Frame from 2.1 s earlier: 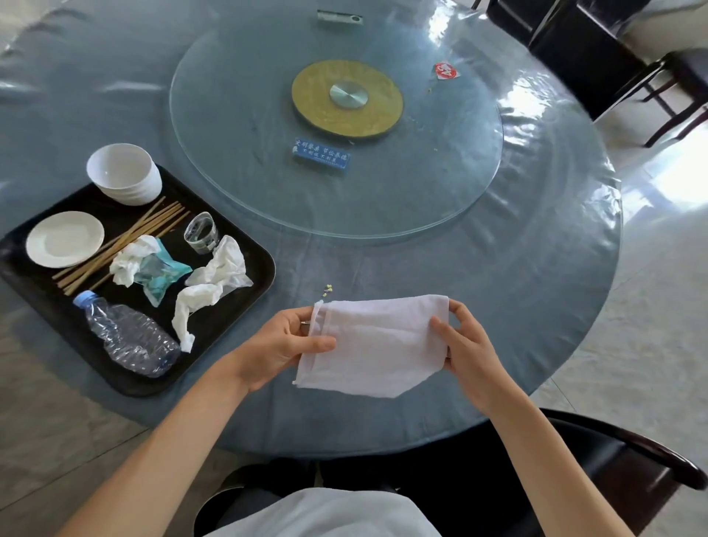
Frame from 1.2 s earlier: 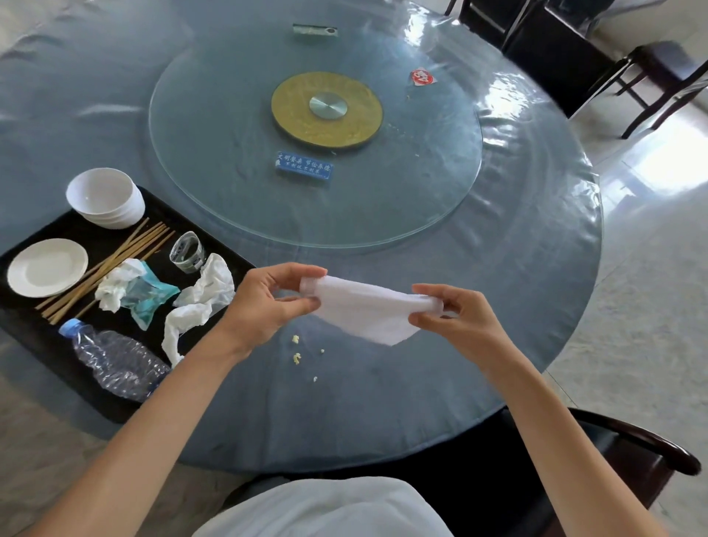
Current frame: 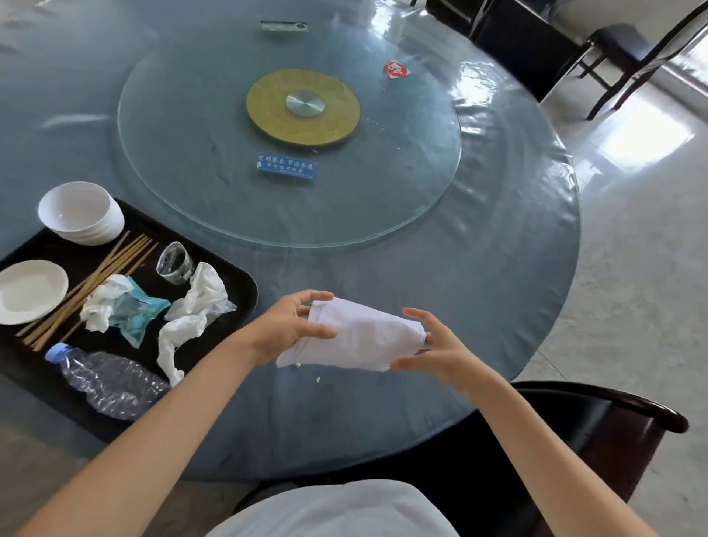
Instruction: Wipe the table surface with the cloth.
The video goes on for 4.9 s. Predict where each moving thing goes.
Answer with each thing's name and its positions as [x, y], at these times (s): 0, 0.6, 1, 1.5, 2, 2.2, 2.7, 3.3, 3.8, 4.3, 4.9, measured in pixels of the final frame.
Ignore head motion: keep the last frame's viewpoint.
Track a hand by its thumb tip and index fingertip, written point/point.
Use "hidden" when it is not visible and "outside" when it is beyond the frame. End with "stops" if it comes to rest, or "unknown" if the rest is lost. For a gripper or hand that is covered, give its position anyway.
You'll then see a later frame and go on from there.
white cloth: [356, 337] [370, 332] [366, 289] [343, 193] [328, 122] [329, 124] [308, 222] [328, 113] [286, 247] [328, 111] [314, 183]
left hand: [336, 337]/[336, 300] [332, 321]/[338, 312] [337, 276]/[338, 272] [329, 178]/[334, 172] [271, 200]/[255, 185] [271, 202]/[255, 186] [243, 193]/[231, 176] [242, 192]/[239, 176] [228, 181]/[216, 169] [252, 177]/[243, 162] [263, 174]/[255, 164]
right hand: [392, 368]/[400, 312] [386, 360]/[403, 315] [414, 295]/[406, 295] [354, 201]/[328, 177] [331, 132]/[321, 118] [316, 128]/[311, 119] [301, 240]/[288, 222] [323, 112]/[322, 105] [295, 247]/[283, 250] [330, 114]/[323, 110] [336, 186]/[320, 184]

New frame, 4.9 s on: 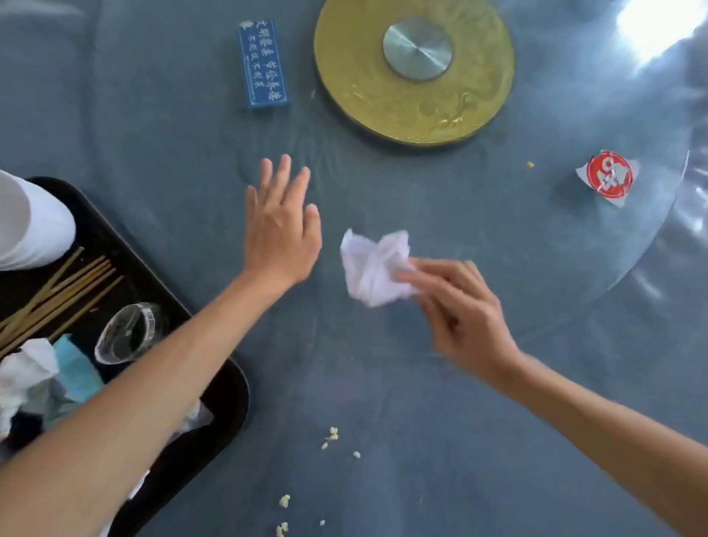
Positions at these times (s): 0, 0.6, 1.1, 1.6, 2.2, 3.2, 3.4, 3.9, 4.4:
white cloth: [385, 271] [374, 347] [525, 119] [385, 368] [402, 235] [380, 378] [436, 219] [408, 305] [492, 99]
left hand: [303, 205]/[297, 173] [312, 229]/[313, 188] [352, 226]/[346, 187] [301, 204]/[306, 168] [328, 220]/[327, 179] [327, 236]/[325, 200] [348, 215]/[341, 191] [355, 247]/[356, 209] [377, 242]/[372, 203]
right hand: [424, 292]/[397, 277] [396, 362]/[363, 351] [536, 121]/[525, 113] [418, 372]/[383, 359] [424, 255]/[398, 228] [418, 384]/[376, 378] [464, 232]/[445, 220] [435, 329]/[399, 309] [501, 116]/[484, 105]

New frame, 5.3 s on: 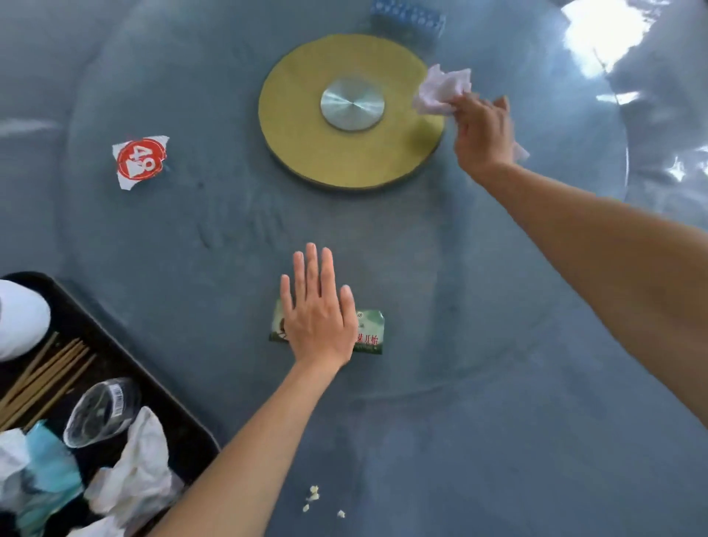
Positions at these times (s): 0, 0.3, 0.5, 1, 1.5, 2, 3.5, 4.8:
white cloth: [456, 102] [414, 150] [365, 356] [437, 194] [330, 404] [319, 442] outside hidden
round glass turntable with yellow center: [352, 104] [349, 105] [348, 107] [346, 108] [369, 88] stops
left hand: [338, 285]/[318, 251] [312, 283]/[300, 246] [294, 280]/[289, 243] [281, 272]/[278, 236] [317, 345]/[322, 313] [288, 476]/[302, 437] outside outside
right hand: [469, 117]/[451, 107] [427, 169]/[409, 154] [400, 358]/[364, 364] [446, 212]/[432, 201] [360, 419]/[328, 410] [331, 473]/[317, 454] outside outside

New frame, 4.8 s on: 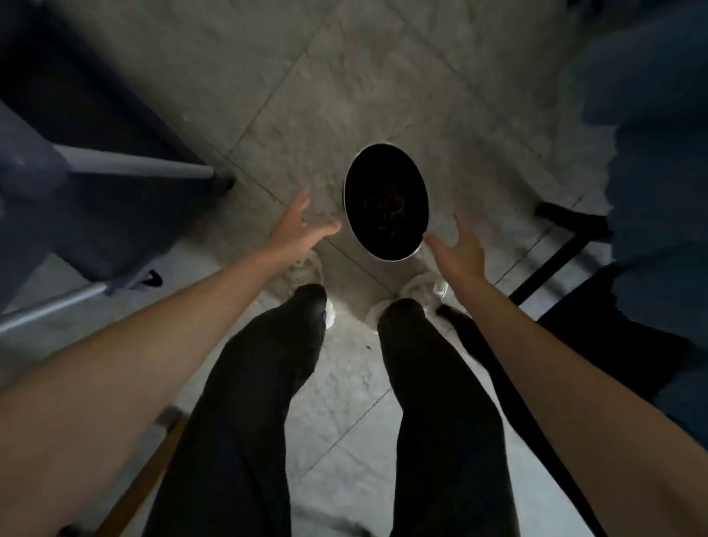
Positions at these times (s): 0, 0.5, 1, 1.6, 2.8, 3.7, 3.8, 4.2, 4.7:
metal waste bin with black interior: [386, 202] [386, 200] [387, 212] [563, 314] [680, 325] [661, 309] [663, 306] [704, 316] outside
left hand: [342, 226]/[309, 188] [354, 230]/[346, 203] [347, 248]/[340, 209] [434, 373]/[438, 255] [636, 367]/[617, 276] [627, 348]/[613, 251] [628, 347]/[613, 248] [673, 339]/[659, 245] [673, 344]/[672, 253]
right hand: [423, 231]/[453, 212] [412, 246]/[426, 219] [427, 264]/[443, 229] [584, 448]/[650, 370] outside outside outside outside outside

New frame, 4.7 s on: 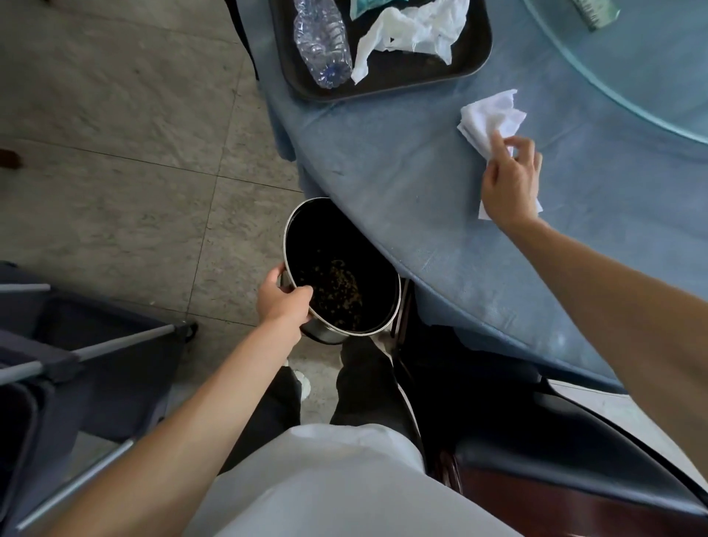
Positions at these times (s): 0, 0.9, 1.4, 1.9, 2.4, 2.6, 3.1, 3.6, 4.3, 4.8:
white cloth: [498, 142] [628, 176] [383, 217] [314, 245] [313, 250] [309, 256] [307, 262] [260, 264] [57, 313] outside
metal waste bin with black interior: [341, 269] [351, 272] [348, 272] [308, 282] [294, 277] [294, 279] [294, 286] [263, 321] stops
left hand: [307, 294]/[290, 263] [319, 300]/[298, 268] [315, 300]/[297, 269] [283, 310]/[265, 285] [275, 299]/[266, 287] [277, 301]/[268, 289] [278, 309]/[271, 295] [262, 285]/[273, 279] [24, 340]/[39, 298] outside
right hand: [504, 167]/[499, 134] [623, 205]/[620, 172] [400, 256]/[378, 230] [331, 267]/[316, 247] [326, 267]/[317, 255] [322, 269]/[313, 260] [321, 276]/[311, 267] [279, 282]/[265, 268] [17, 316]/[64, 269] outside

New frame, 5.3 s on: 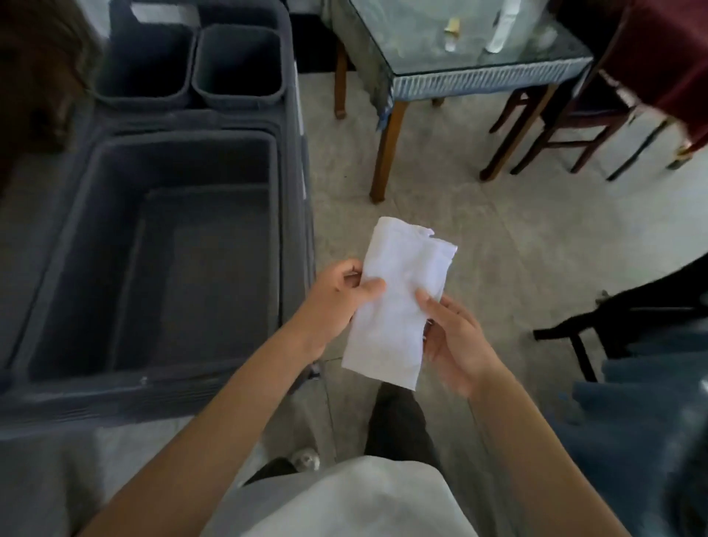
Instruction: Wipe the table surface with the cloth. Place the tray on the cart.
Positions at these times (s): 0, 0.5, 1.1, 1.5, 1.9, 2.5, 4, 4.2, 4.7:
white cloth: [397, 301] [415, 176] [333, 69] [278, 64] [288, 67] [287, 89] hidden hidden hidden
left hand: [383, 281]/[381, 277] [400, 168]/[393, 173] [321, 72]/[308, 69] [273, 72]/[260, 71] [290, 70]/[255, 68] [290, 91]/[275, 101] [669, 175]/outside outside outside
right hand: [418, 293]/[399, 292] [426, 157]/[413, 167] [333, 63]/[324, 33] [277, 57]/[259, 39] [283, 65]/[257, 56] [293, 87]/[274, 86] [657, 174]/[697, 215] outside outside

